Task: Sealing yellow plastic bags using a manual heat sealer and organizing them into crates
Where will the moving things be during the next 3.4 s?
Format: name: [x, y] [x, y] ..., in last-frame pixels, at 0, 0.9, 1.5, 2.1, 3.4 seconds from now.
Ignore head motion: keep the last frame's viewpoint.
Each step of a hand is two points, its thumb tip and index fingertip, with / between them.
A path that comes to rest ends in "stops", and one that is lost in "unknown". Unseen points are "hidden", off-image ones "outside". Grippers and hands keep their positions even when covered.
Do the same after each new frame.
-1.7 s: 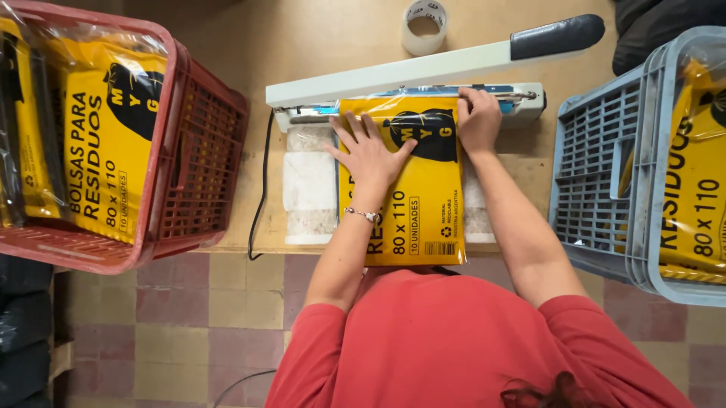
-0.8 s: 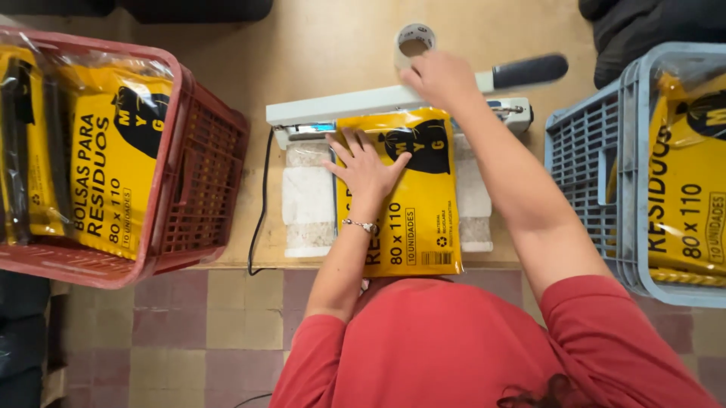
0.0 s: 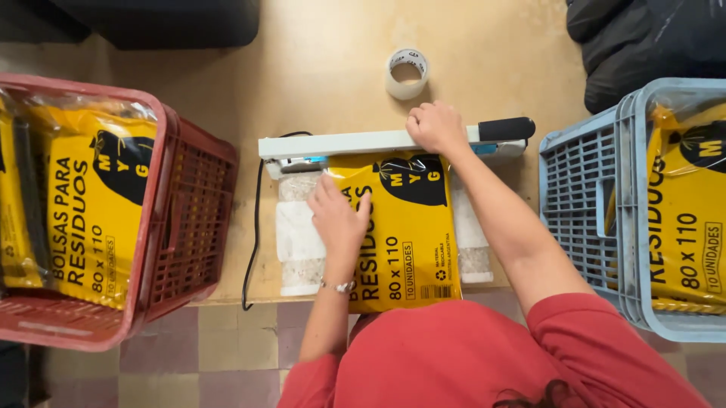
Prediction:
yellow pack of trash bags: [395, 232] [395, 235] [394, 235] [395, 236] [418, 221]
white heat sealer lever with black handle: [397, 139] [394, 142] [394, 140] [393, 142] [427, 133]
left hand: [369, 197]/[325, 175] [350, 188]/[335, 193] [350, 185]/[335, 198] [353, 186]/[336, 195] [365, 240]/[332, 226]
right hand: [407, 119]/[413, 124] [409, 121]/[413, 125] [410, 120]/[412, 126] [409, 120]/[413, 128] [486, 253]/[495, 231]

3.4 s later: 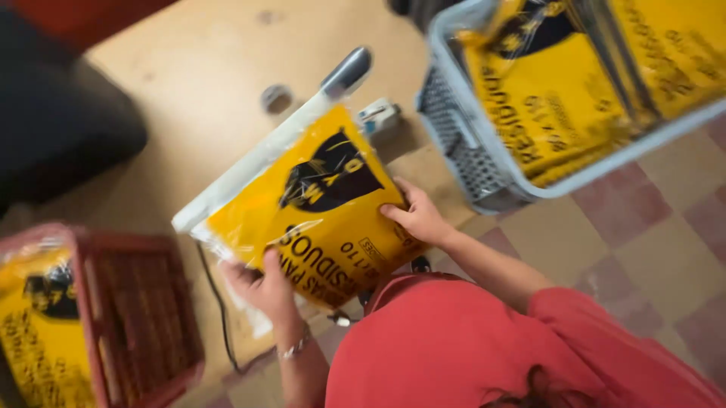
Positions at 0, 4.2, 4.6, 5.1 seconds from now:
yellow pack of trash bags: [312, 210] [664, 20] stops
yellow pack of trash bags: hidden [16, 219] [318, 210] [336, 240]
left hand: [275, 247]/[242, 249] [132, 320]/[122, 289] [307, 249]/[263, 222] [292, 250]/[287, 243]
right hand: [382, 207]/[382, 186] [165, 243]/[143, 208] [299, 191]/[264, 192] [389, 167]/[352, 189]

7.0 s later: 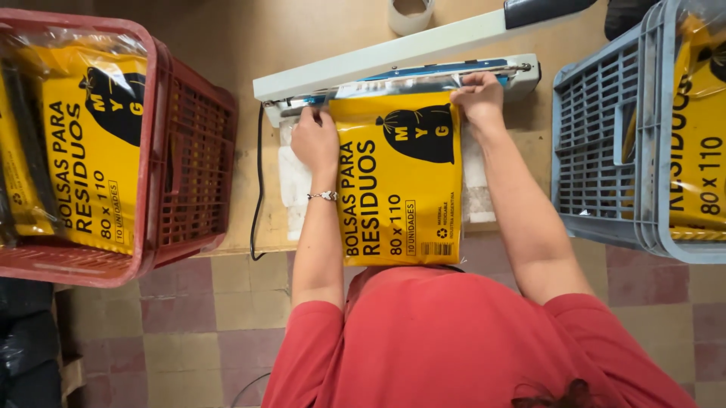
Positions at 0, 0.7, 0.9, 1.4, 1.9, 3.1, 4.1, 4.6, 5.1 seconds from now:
yellow pack of trash bags: [397, 178] [400, 171] [400, 169] [399, 169] [398, 166] [400, 163] [401, 176] stops
white heat sealer lever with black handle: [422, 46] [422, 46] [422, 46] [422, 46] [422, 46] [422, 46] [400, 73] [402, 76] [394, 76]
left hand: [321, 113]/[321, 115] [320, 99]/[319, 114] [321, 96]/[319, 112] [317, 98]/[316, 110] [318, 95]/[315, 108] [418, 131]/[361, 108] [391, 135]/[343, 110] [361, 142]/[328, 144] [358, 137]/[334, 145]
right hand: [451, 96]/[462, 82] [460, 75]/[464, 77] [459, 73]/[454, 74] [454, 72]/[451, 66] [460, 75]/[460, 73] [475, 72]/[479, 73] [408, 51]/[414, 51] [412, 53]/[414, 57] [414, 54]/[417, 58]

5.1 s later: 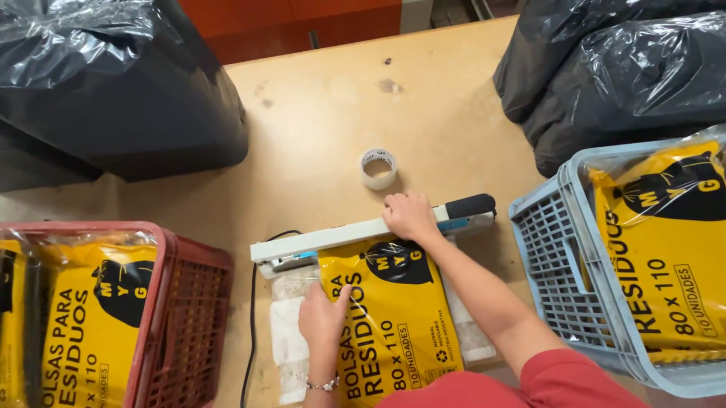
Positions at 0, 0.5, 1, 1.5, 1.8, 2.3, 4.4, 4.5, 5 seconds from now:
white heat sealer lever with black handle: [374, 228] [375, 228] [374, 228] [375, 224] [388, 213] [396, 214] stops
left hand: [348, 285]/[326, 294] [345, 282]/[326, 291] [347, 280]/[325, 287] [351, 281]/[326, 287] [352, 284]/[329, 288] [346, 331]/[334, 335] outside outside outside
right hand: [389, 208]/[392, 209] [390, 208]/[393, 211] [388, 207]/[390, 210] [387, 209]/[390, 209] [397, 198]/[380, 183] [425, 315]/[435, 291] [560, 308]/[546, 293] [549, 318]/[535, 305] [494, 360]/[485, 354]

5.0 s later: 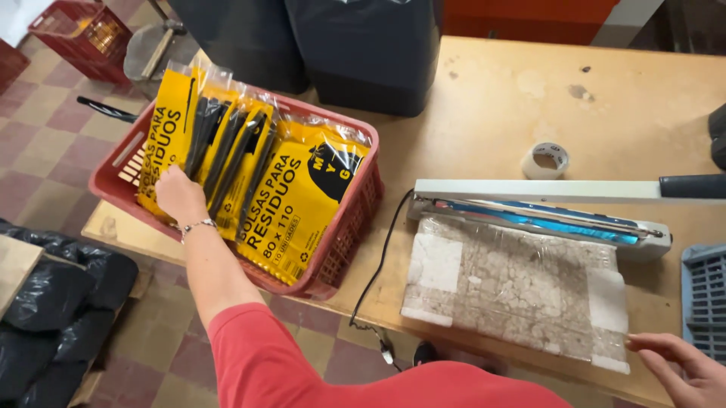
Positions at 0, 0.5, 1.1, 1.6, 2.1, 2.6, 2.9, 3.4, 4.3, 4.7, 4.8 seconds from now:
yellow pack of trash bags: [187, 136] [270, 88] [516, 250] [532, 290] [520, 278] [522, 280] [520, 282] [527, 283] [525, 282] [518, 284] [519, 284]
white heat sealer lever with black handle: [579, 189] [579, 189] [579, 189] [579, 189] [579, 189] [579, 189] [579, 189] [579, 189] [561, 191] [540, 203] [538, 205]
left hand: [181, 182]/[177, 172] [250, 169]/[251, 165] [512, 301]/[508, 275] [486, 259]/[463, 236] [483, 233]/[470, 216] [478, 213]/[462, 218] [468, 209]/[460, 215] [511, 228]/[502, 225] [549, 258]/[515, 222] [536, 254]/[508, 222] [536, 254]/[508, 222]
right hand: [642, 351]/[631, 343] [481, 269]/[467, 235] [529, 264]/[538, 256] [574, 274]/[596, 266] [508, 281]/[524, 255] [573, 222]/[591, 225] [583, 228]/[594, 229] [589, 229]/[585, 226] [548, 170]/[557, 177] [549, 183]/[552, 191] [547, 185]/[549, 193]

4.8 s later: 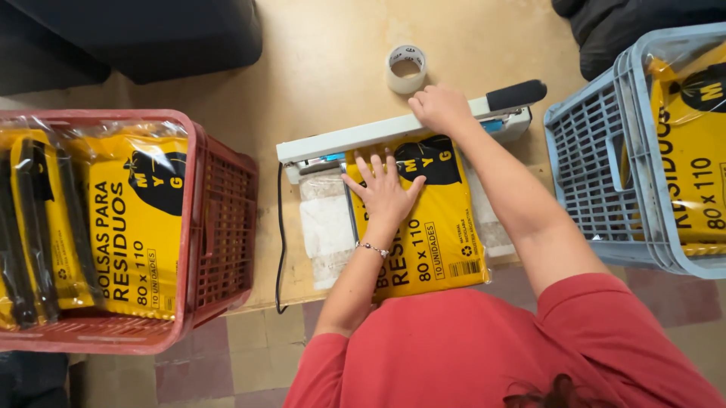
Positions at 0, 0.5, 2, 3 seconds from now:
yellow pack of trash bags: [416, 214] [422, 220] [422, 221] [431, 220]
white heat sealer lever with black handle: [413, 122] [406, 130] [406, 130] [432, 109]
left hand: [422, 180]/[388, 155] [400, 199]/[362, 169] [381, 194]/[355, 195] [380, 223]/[369, 225]
right hand: [413, 100]/[420, 106] [416, 109]/[418, 112] [417, 107]/[419, 112] [441, 143]/[434, 122]

